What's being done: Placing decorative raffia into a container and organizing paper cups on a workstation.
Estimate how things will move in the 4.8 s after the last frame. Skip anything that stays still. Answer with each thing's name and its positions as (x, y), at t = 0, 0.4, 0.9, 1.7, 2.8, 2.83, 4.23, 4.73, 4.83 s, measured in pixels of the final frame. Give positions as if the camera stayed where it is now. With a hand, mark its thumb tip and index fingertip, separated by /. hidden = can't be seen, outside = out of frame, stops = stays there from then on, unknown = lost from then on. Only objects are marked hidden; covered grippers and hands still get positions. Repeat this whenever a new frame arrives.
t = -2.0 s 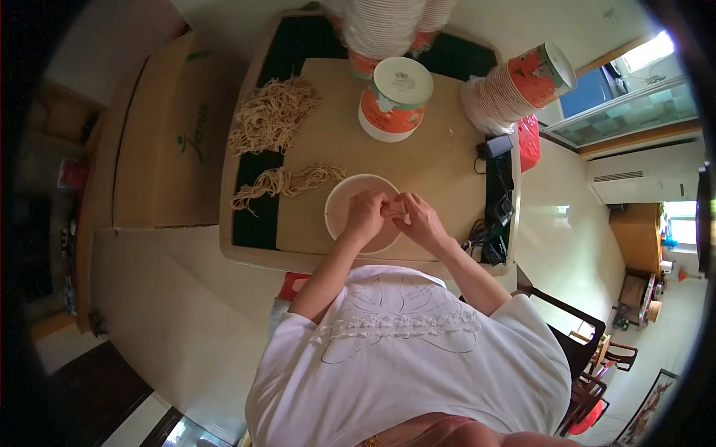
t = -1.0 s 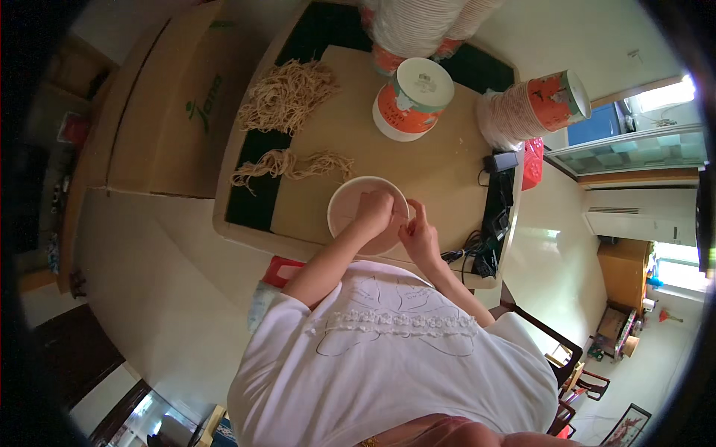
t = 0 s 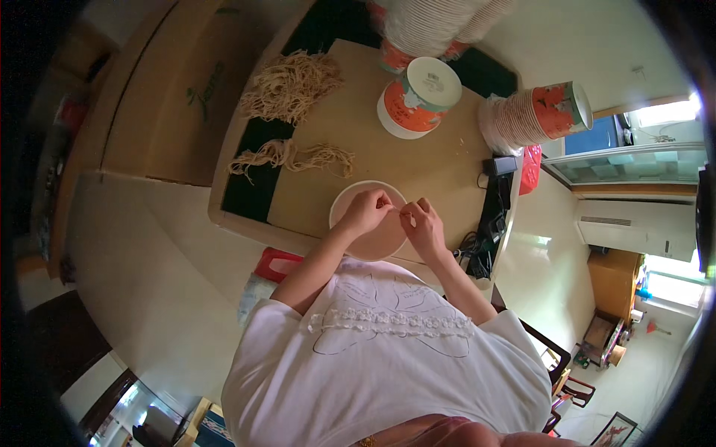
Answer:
orange patterned paper cup: (369, 220) (369, 216) (370, 205) (379, 203) (389, 201) (384, 195) (592, 141) (588, 68) (586, 73)
single raffia strand: (397, 209) (397, 204) (408, 212) (414, 207) (441, 215) (439, 213) hidden hidden hidden
left hand: (391, 206)/(386, 205) (386, 202)/(381, 201) (403, 224)/(398, 222) (409, 217)/(402, 218) (429, 220)/(429, 219) (429, 222)/(429, 220) (387, 221)/(388, 217) stops
right hand: (406, 217)/(406, 213) (405, 221)/(408, 209) (407, 212)/(413, 200) (418, 206)/(421, 196) (415, 213)/(407, 208) (414, 213)/(404, 209) (620, 137)/(621, 136) (618, 84)/(619, 80) (614, 83)/(614, 79)

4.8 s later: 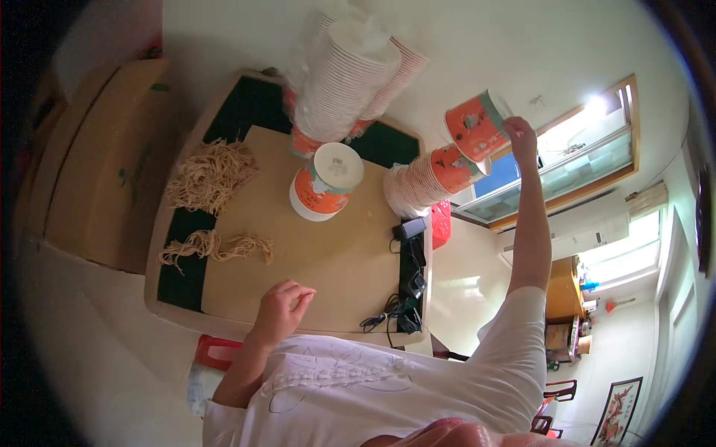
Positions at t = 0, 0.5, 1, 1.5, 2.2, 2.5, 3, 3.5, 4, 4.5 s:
orange patterned paper cup: (478, 126) (473, 158) (459, 164) stops
orange patterned paper cup: (330, 178) (330, 178) (330, 178) (324, 177) (324, 181) (326, 181) (347, 157) (312, 286) (325, 297) (328, 288)
left hand: (308, 297)/(309, 294) (305, 299)/(304, 295) (311, 297)/(311, 295) (314, 220)/(312, 227) (309, 217)/(309, 222) (311, 214)/(310, 219) (309, 213)/(309, 218) (286, 283)/(289, 269) (288, 293)/(291, 281) (291, 288)/(289, 276)
right hand: (506, 127)/(506, 123) (499, 157)/(499, 156) (479, 160)/(480, 162) (339, 188)/(340, 182) (331, 194)/(333, 191) (333, 195)/(335, 192) (384, 164)/(384, 160) (368, 257)/(367, 249) (551, 412)/(569, 365) (579, 381)/(583, 355)

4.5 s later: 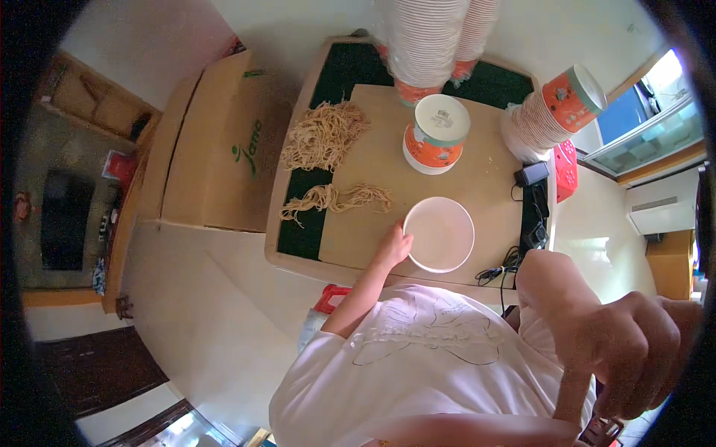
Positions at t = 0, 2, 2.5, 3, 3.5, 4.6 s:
left hand: (408, 236)/(407, 225) (367, 235)/(366, 226) (340, 213)/(336, 212) (298, 214)/(294, 217) (290, 216)/(291, 218) (374, 223)/(373, 217)
right hand: (638, 411)/(658, 374) (608, 409)/(617, 406) (442, 315)/(476, 323) (580, 372)/(574, 337) (602, 386)/(598, 368) (472, 232)/(457, 232)

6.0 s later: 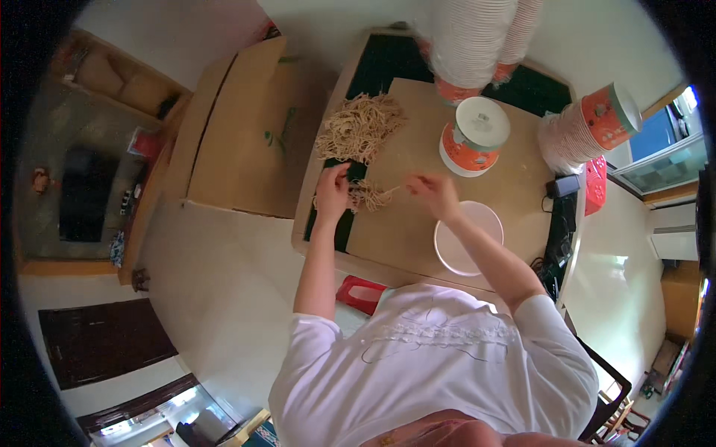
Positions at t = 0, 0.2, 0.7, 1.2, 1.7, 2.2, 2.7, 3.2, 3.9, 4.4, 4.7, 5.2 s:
orange patterned paper cup: (469, 238) (469, 238) (469, 238) (469, 238) (469, 238) (439, 257) (425, 254) (417, 255) (438, 249) (437, 249) (434, 251) (430, 254)
long raffia bundle: (360, 197) (367, 195) (341, 198) (353, 180) (375, 188) stops
single raffia strand: (395, 190) (417, 190) (492, 200) (569, 213) (534, 215) (500, 217) (493, 235) (491, 238) (490, 241) (489, 239) (489, 237) (491, 226)
left hand: (347, 180)/(346, 166) (340, 201)/(343, 189) (308, 194)/(310, 198) (321, 173)/(330, 172) (385, 206)/(381, 197) (434, 227)/(439, 221) (427, 254)/(421, 243) (434, 263)/(430, 249) (434, 242)/(438, 264) (441, 252)/(443, 263) (446, 257)/(446, 259) (454, 247)/(453, 241)
right hand: (405, 183)/(401, 179) (439, 185)/(435, 184) (564, 190)/(557, 186) (599, 218)/(598, 203) (494, 220)/(490, 215) (473, 229)/(470, 223) (448, 255)/(447, 253) (445, 258)/(450, 259) (450, 261)/(449, 258) (454, 259)/(454, 255) (457, 261)/(457, 257) (469, 243)/(469, 241)

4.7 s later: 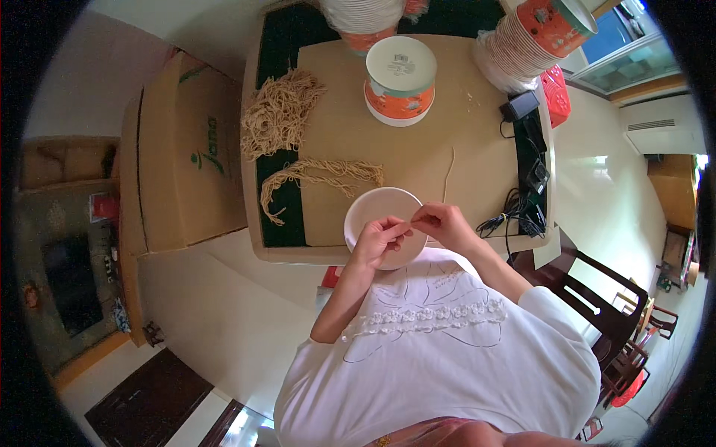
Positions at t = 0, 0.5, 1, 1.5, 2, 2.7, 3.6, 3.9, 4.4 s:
orange patterned paper cup: (385, 227) (386, 227) (386, 227) (359, 239) (367, 236) (354, 231) (389, 222) (385, 224) (393, 224)
single raffia strand: (445, 188) (445, 173) (445, 171) (440, 186) (437, 195) (437, 197) (395, 200) (414, 218) (427, 197)
left hand: (404, 224)/(405, 226) (411, 208)/(408, 203) (415, 208)/(410, 204) (401, 238)/(388, 222) (388, 244)/(376, 226) (385, 236)/(385, 230) (405, 215)/(402, 218) (410, 221)/(408, 218) (430, 181)/(435, 170)
right hand: (417, 225)/(416, 221) (427, 198)/(426, 196) (428, 195)/(426, 195) (405, 217)/(404, 216) (388, 231)/(389, 225) (395, 233)/(395, 228) (406, 197)/(400, 193) (423, 220)/(421, 215) (429, 222)/(427, 217)

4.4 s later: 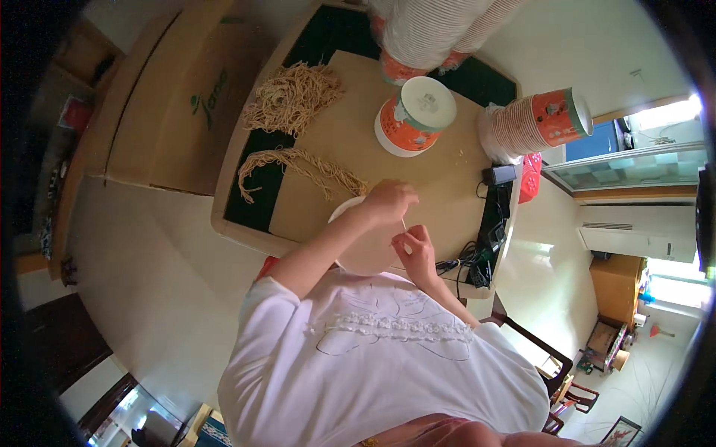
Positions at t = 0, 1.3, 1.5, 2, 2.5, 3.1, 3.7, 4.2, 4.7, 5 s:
single raffia strand: (403, 222) (397, 243) (398, 243) (398, 237) (404, 238) (399, 227) (397, 230) (396, 228) (398, 233) (402, 231)
left hand: (410, 209)/(417, 202) (397, 233)/(390, 238) (402, 235)/(396, 245) (398, 225)/(397, 230) (409, 236)/(411, 239) (394, 221)/(396, 224) (393, 221)/(396, 228) (397, 227)/(397, 228) stops
right hand: (397, 244)/(398, 240) (400, 254)/(399, 249) (401, 251)/(401, 245) (407, 246)/(407, 241) (410, 247)/(410, 241) (408, 228)/(408, 223) (408, 240)/(411, 234) (405, 231)/(406, 228) (404, 240)/(407, 236) (408, 241)/(408, 237)

